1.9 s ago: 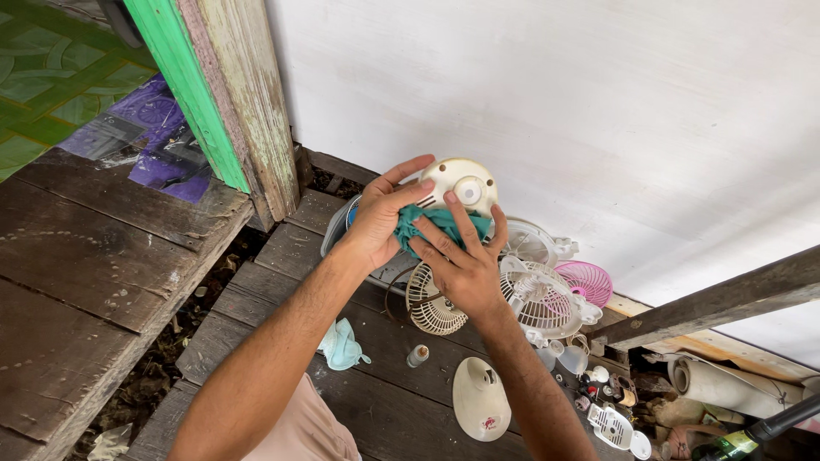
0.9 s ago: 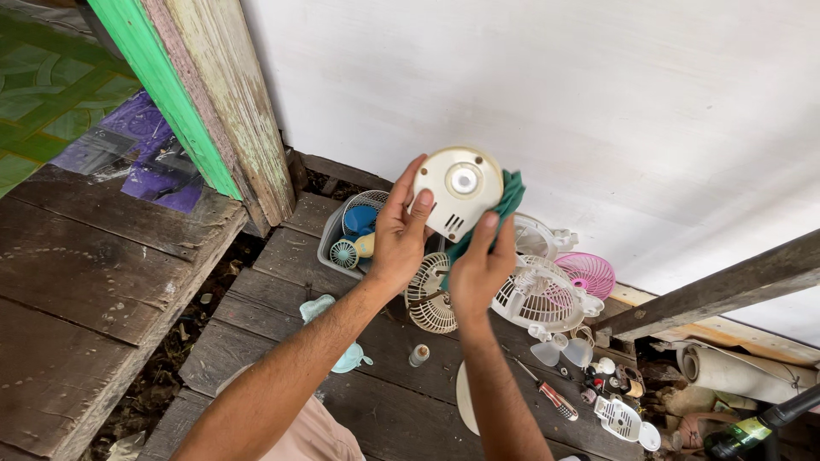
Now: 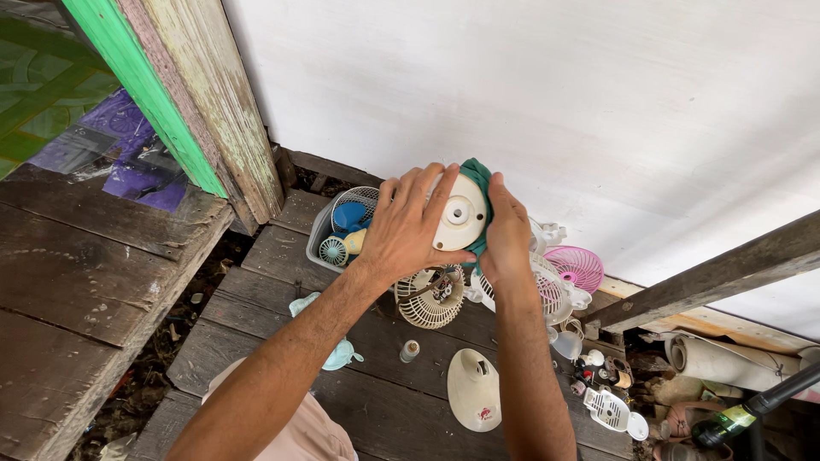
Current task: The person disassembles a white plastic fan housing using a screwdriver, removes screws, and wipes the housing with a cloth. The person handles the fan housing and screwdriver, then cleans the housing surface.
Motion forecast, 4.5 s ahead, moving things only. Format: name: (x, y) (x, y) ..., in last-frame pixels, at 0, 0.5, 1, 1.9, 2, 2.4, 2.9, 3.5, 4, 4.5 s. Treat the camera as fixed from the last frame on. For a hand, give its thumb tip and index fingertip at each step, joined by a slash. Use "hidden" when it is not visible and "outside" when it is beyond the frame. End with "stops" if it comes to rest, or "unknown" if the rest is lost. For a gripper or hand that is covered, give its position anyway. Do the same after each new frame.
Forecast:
white plastic fan motor housing: (451, 210) (438, 201) (439, 204) (445, 205) (450, 206) (440, 216) (451, 216) (474, 197) (489, 198) (446, 190)
teal cleaning cloth: (479, 192) (463, 197) (463, 193) (474, 229) (482, 209) (454, 234) (463, 238) (480, 236) (484, 227) (508, 239)
left hand: (472, 268)/(452, 169) (450, 232)/(439, 156) (443, 240)/(446, 160) (448, 243)/(453, 156) (452, 240)/(459, 157) (447, 254)/(462, 161) (451, 243)/(472, 166) (468, 215)/(482, 168) (474, 209)/(488, 170) (419, 158)/(463, 163)
right hand: (498, 180)/(469, 178) (457, 219)/(453, 200) (471, 220)/(452, 200) (489, 202)/(482, 189) (481, 200)/(481, 187) (462, 228)/(435, 215) (476, 203)/(477, 191) (500, 214)/(497, 212) (473, 226)/(479, 212) (539, 221)/(532, 217)

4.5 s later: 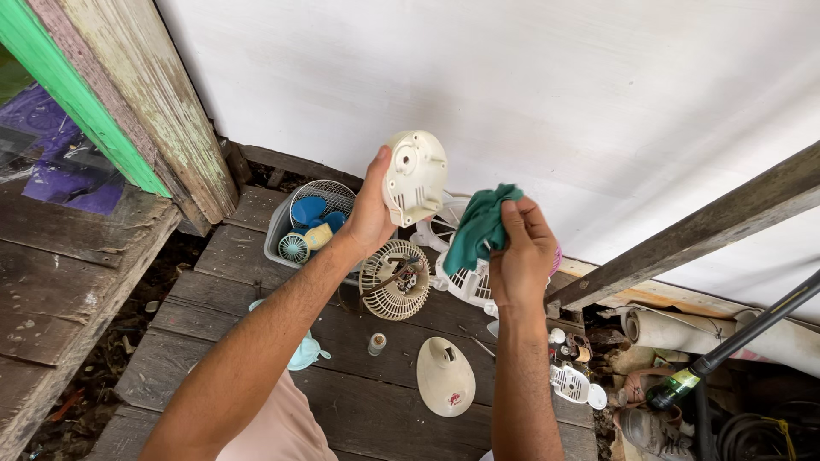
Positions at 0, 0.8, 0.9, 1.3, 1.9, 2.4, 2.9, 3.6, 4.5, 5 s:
white plastic fan motor housing: (415, 177) (430, 181) (434, 185) (441, 189) (439, 194) (439, 194) (429, 196) (410, 184) (402, 184) (412, 196)
teal cleaning cloth: (479, 224) (446, 190) (444, 191) (454, 192) (436, 233) (455, 200) (465, 213) (409, 211) (391, 224) (399, 245)
left hand: (386, 144)/(431, 148) (400, 159)/(448, 156) (401, 159)/(451, 153) (422, 170)/(463, 161) (417, 177)/(457, 164) (432, 172)/(461, 160) (400, 166)/(452, 163) (373, 146)/(435, 150) (365, 147)/(429, 155) (383, 155)/(433, 173)
right hand: (509, 204)/(502, 200) (439, 207)/(440, 186) (445, 210)/(452, 182) (449, 211)/(459, 190) (436, 239)/(431, 221) (464, 208)/(463, 185) (467, 210)/(473, 190) (410, 248)/(391, 218) (393, 241)/(386, 221) (387, 243)/(393, 226)

